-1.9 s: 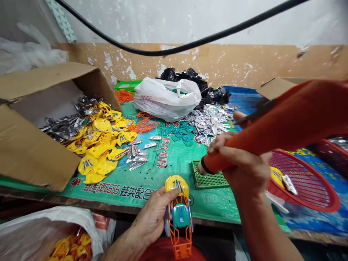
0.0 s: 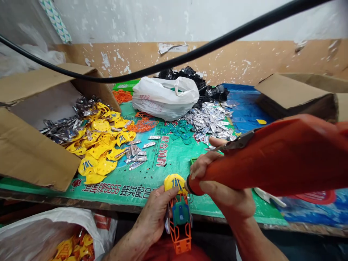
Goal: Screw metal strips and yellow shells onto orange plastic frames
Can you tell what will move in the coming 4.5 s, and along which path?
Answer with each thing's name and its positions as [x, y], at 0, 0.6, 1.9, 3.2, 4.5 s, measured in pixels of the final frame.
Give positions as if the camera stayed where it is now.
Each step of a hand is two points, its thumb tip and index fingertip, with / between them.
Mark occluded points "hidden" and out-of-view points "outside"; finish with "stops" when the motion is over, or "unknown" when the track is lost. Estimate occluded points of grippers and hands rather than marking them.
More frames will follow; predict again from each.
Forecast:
orange electric screwdriver: [272, 157] [232, 125] [223, 129] [246, 149] [271, 113]
left hand: [181, 186]/[182, 190] [184, 189]/[185, 191] [183, 190]/[185, 193] [177, 185]/[182, 193] [173, 181]/[177, 189]
right hand: [196, 182]/[205, 156] [200, 138]/[207, 134] [197, 140]/[202, 140] [193, 175]/[202, 141] [210, 137]/[219, 137]

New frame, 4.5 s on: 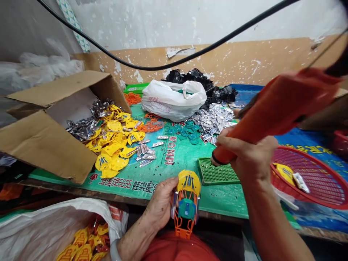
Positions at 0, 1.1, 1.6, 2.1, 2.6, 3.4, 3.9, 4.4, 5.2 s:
orange electric screwdriver: [275, 112] hidden hidden hidden [218, 91] stops
toy car body with yellow shell: [186, 204] [161, 217] outside hidden hidden hidden hidden hidden hidden
orange plastic frame: hidden hidden hidden hidden hidden [155, 156] [160, 174] [163, 180] [171, 184]
left hand: [182, 177]/[185, 185] [152, 238]/[157, 210] outside unknown
right hand: [218, 135]/[226, 135] [170, 185]/[171, 180] [61, 245]/[59, 236] [97, 200]/[95, 205] [177, 130]/[179, 127] [177, 136]/[178, 131] [181, 144]/[183, 140] unknown

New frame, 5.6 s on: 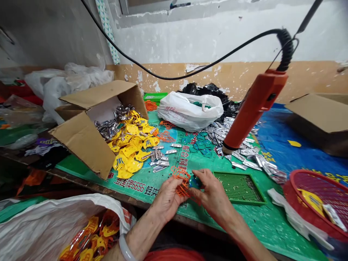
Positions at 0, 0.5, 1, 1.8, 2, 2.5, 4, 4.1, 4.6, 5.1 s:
orange electric screwdriver: [253, 110] [253, 110] [253, 110] [253, 110] [253, 110] [253, 110] [253, 110] [253, 110] [253, 109] [272, 130]
orange plastic frame: [185, 184] [189, 186] [187, 186] [188, 185] [188, 186] [194, 190] [189, 192] [190, 192] [203, 205] [206, 204]
teal plastic roof piece: [195, 182] [195, 185] [195, 186] [197, 189] [196, 189] [202, 191] [195, 196] [196, 197] [205, 203] [208, 201]
left hand: [186, 179]/[186, 176] [186, 180]/[187, 179] [190, 180]/[193, 175] [195, 186]/[193, 179] [195, 185]/[194, 179] [194, 184]/[196, 180] [202, 194]/[200, 186] [203, 195]/[201, 189] [211, 206]/[209, 196] [214, 204]/[211, 195]
right hand: [192, 187]/[188, 174] [193, 191]/[193, 171] [194, 192]/[193, 173] [191, 193]/[193, 175] [191, 193]/[192, 178] [196, 196]/[199, 183] [192, 202]/[192, 189] [192, 206]/[193, 191] [231, 126]/[244, 104] [230, 141]/[240, 141]

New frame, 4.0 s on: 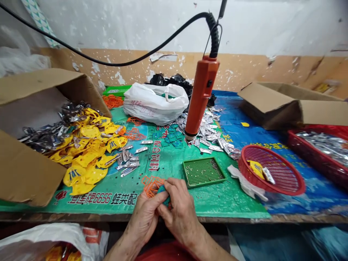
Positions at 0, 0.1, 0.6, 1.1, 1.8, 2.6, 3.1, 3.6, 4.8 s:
orange electric screwdriver: [201, 96] [201, 96] [198, 97] [214, 117] [212, 128] [214, 125] [202, 142] [186, 158] [186, 159]
orange plastic frame: [157, 191] [157, 191] [171, 201] [175, 197] [176, 197] [176, 197] [173, 195] stops
teal plastic roof piece: [163, 194] [164, 194] [173, 198] [176, 194] [177, 194] [177, 193] [176, 192] stops
left hand: [169, 189]/[168, 182] [170, 191]/[168, 184] [178, 199]/[177, 189] [181, 196]/[180, 187] [183, 195]/[181, 188] [182, 193]/[179, 187] [181, 193]/[180, 184] [179, 193]/[179, 185] [180, 191]/[179, 188]
right hand: [161, 201]/[160, 187] [160, 205]/[160, 189] [188, 116]/[199, 93] [189, 132]/[198, 129] [189, 141]/[194, 142] [189, 140]/[195, 140] [197, 151]/[203, 128] [194, 165]/[199, 136] [186, 171]/[193, 146]

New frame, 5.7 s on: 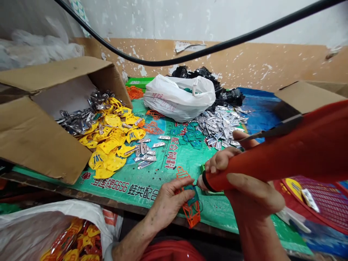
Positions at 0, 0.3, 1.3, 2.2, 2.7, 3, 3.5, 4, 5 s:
orange electric screwdriver: [283, 150] [285, 145] [277, 151] [290, 165] [285, 167] [285, 166] [286, 168] [288, 169] [298, 177]
orange plastic frame: [188, 197] [191, 205] [193, 211] [187, 197] stops
teal plastic roof piece: [191, 194] [193, 199] [191, 198] [186, 189] stops
left hand: [195, 193]/[197, 181] [195, 188]/[198, 188] [192, 184]/[195, 185] [190, 191]/[185, 180] [187, 190]/[183, 178] [187, 189]/[180, 173] [187, 187]/[180, 172] [187, 187]/[179, 172] [188, 189]/[185, 177]
right hand: [229, 171]/[236, 133] [230, 172]/[236, 130] [231, 170]/[240, 132] [238, 182]/[243, 141] [230, 182]/[241, 144] [229, 182]/[241, 145] [232, 184]/[240, 145] [229, 183]/[241, 146] [224, 189]/[237, 156]

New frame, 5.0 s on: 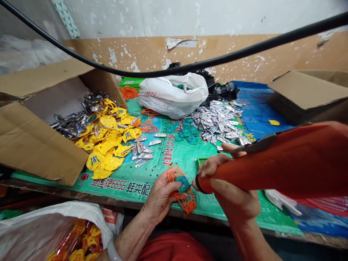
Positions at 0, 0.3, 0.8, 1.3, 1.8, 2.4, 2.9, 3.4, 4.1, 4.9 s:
orange electric screwdriver: [277, 161] [277, 163] [286, 160] [258, 126] [248, 129] [240, 131] [239, 130] [299, 131] [267, 151] [271, 154]
right hand: [211, 177]/[224, 146] [209, 180]/[220, 152] [218, 174]/[233, 143] [218, 141]/[221, 141] [213, 143]/[218, 143] [209, 146]/[214, 146] [208, 146]/[213, 148] [231, 153]/[242, 142] [212, 170]/[225, 139] [202, 179]/[212, 145]

